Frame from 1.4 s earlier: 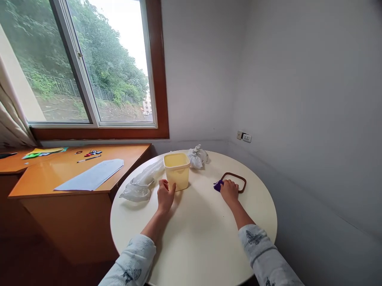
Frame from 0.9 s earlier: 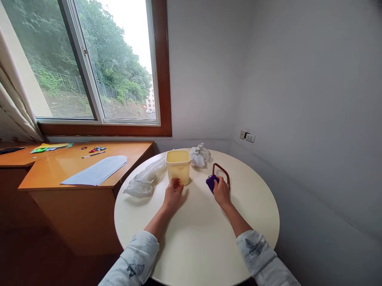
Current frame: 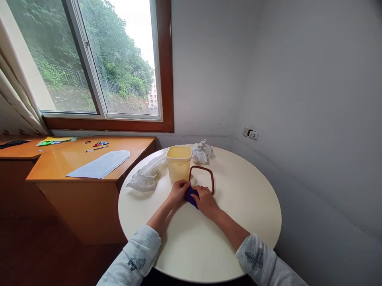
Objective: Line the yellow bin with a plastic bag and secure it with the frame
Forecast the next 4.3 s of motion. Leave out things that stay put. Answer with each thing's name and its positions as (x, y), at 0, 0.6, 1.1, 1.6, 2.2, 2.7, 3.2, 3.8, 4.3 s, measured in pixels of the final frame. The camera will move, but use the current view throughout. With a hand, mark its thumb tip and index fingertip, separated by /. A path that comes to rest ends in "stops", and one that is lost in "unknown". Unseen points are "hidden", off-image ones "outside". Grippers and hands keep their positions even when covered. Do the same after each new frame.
brown square bin frame: (201, 180) (198, 178) (197, 175) (197, 175) (196, 175) (196, 175) (196, 173) (194, 178) (193, 180)
left hand: (192, 181)/(191, 188) (189, 180)/(186, 186) (187, 177)/(186, 182) (186, 176)/(186, 181) (184, 175)/(184, 179) (187, 176)/(187, 183) (186, 175)/(188, 182) (180, 172)/(183, 180) (180, 173)/(184, 178)

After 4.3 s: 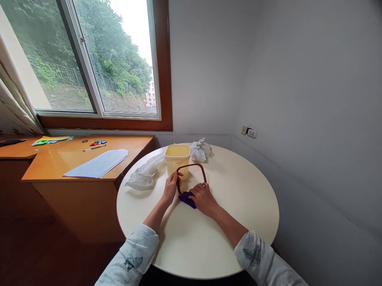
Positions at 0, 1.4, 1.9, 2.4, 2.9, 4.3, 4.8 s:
brown square bin frame: (192, 179) (193, 174) (187, 176) (193, 172) (186, 178) (191, 186) (194, 190)
purple cloth: (187, 199) (190, 195) (188, 197) (190, 196) (190, 196) (207, 183) (203, 173)
left hand: (178, 171)/(182, 176) (181, 173)/(185, 168) (173, 170)/(178, 169) (179, 173)/(187, 168) (171, 169)/(180, 168) (184, 175)/(189, 176) (187, 177)/(192, 178)
right hand: (191, 196)/(190, 194) (194, 192)/(193, 191) (192, 196)/(190, 192) (193, 194)/(192, 190) (195, 193)/(192, 192) (210, 182)/(205, 175) (207, 174)/(202, 169)

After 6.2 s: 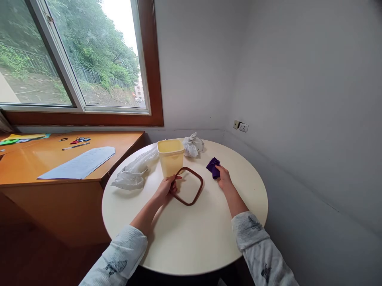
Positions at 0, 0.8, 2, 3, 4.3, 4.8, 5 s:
brown square bin frame: (188, 186) (187, 186) (186, 186) (197, 174) (224, 171) stops
purple cloth: (214, 167) (214, 176) (232, 169) (230, 172) stops
left hand: (176, 174)/(181, 178) (176, 174)/(181, 179) (176, 173)/(180, 178) (175, 172)/(180, 176) (158, 172)/(160, 170) unknown
right hand: (216, 163)/(214, 163) (221, 172)/(222, 166) (222, 173)/(225, 169) (209, 170)/(207, 172) (238, 168)/(237, 169) (196, 169)/(194, 168) (190, 170)/(187, 169)

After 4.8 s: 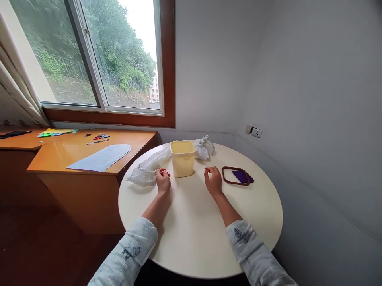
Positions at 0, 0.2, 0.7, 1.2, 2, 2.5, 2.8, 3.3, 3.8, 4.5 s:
yellow plastic bin: (183, 159) (183, 159) (183, 159) (186, 159) (202, 163) stops
loose white plastic bag: (147, 169) (147, 169) (147, 169) (147, 169) (147, 169) (147, 169) (147, 169) (147, 169) (147, 169) (158, 164)
right hand: (207, 171)/(204, 170) (201, 171)/(197, 171) (197, 170)/(194, 168) (195, 171)/(193, 168) (213, 171)/(212, 171) (214, 171)/(213, 171) unknown

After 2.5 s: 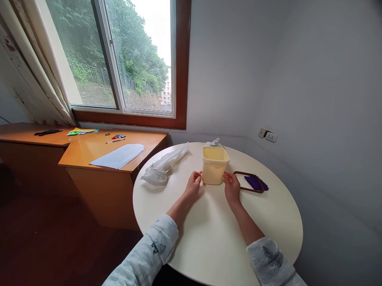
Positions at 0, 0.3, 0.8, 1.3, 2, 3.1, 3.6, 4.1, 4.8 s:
loose white plastic bag: (163, 167) (163, 167) (163, 167) (163, 167) (171, 164) hidden (242, 106) (253, 77) (226, 106)
left hand: (203, 177)/(201, 177) (203, 176)/(201, 177) (203, 176)/(200, 178) (194, 167)/(193, 163) (167, 169)/(166, 167) (191, 179)/(195, 159) (193, 143)/(194, 145) (222, 124)/(220, 126) (217, 132)/(213, 133)

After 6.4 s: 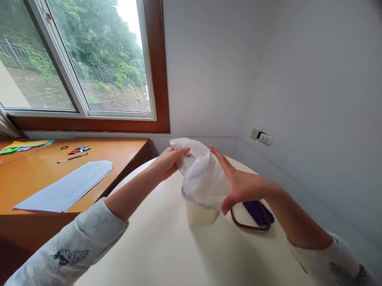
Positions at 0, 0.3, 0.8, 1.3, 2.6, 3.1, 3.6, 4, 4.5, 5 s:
yellow plastic bin: (201, 213) (201, 213) (201, 213) (201, 213) (201, 213) (201, 213) (201, 213) (201, 213) (202, 199) (201, 197)
loose white plastic bag: (202, 175) (196, 166) (203, 157) (204, 168) (200, 198) (201, 207) (202, 210) (202, 209) (200, 209) (197, 207)
left hand: (191, 149)/(193, 149) (190, 148)/(198, 146) (167, 150)/(174, 144) (146, 159)/(152, 148) (184, 166)/(178, 174) (189, 182)/(186, 183) (174, 179)/(168, 166) (197, 213)/(185, 174) (194, 226)/(193, 194) (175, 207)/(179, 178)
right hand: (219, 214)/(212, 146) (205, 189)/(205, 154) (237, 153)/(234, 151) (267, 169)/(259, 165) (229, 171)/(225, 172) (213, 178)/(211, 178) (228, 178)/(230, 169) (205, 213)/(214, 177) unknown

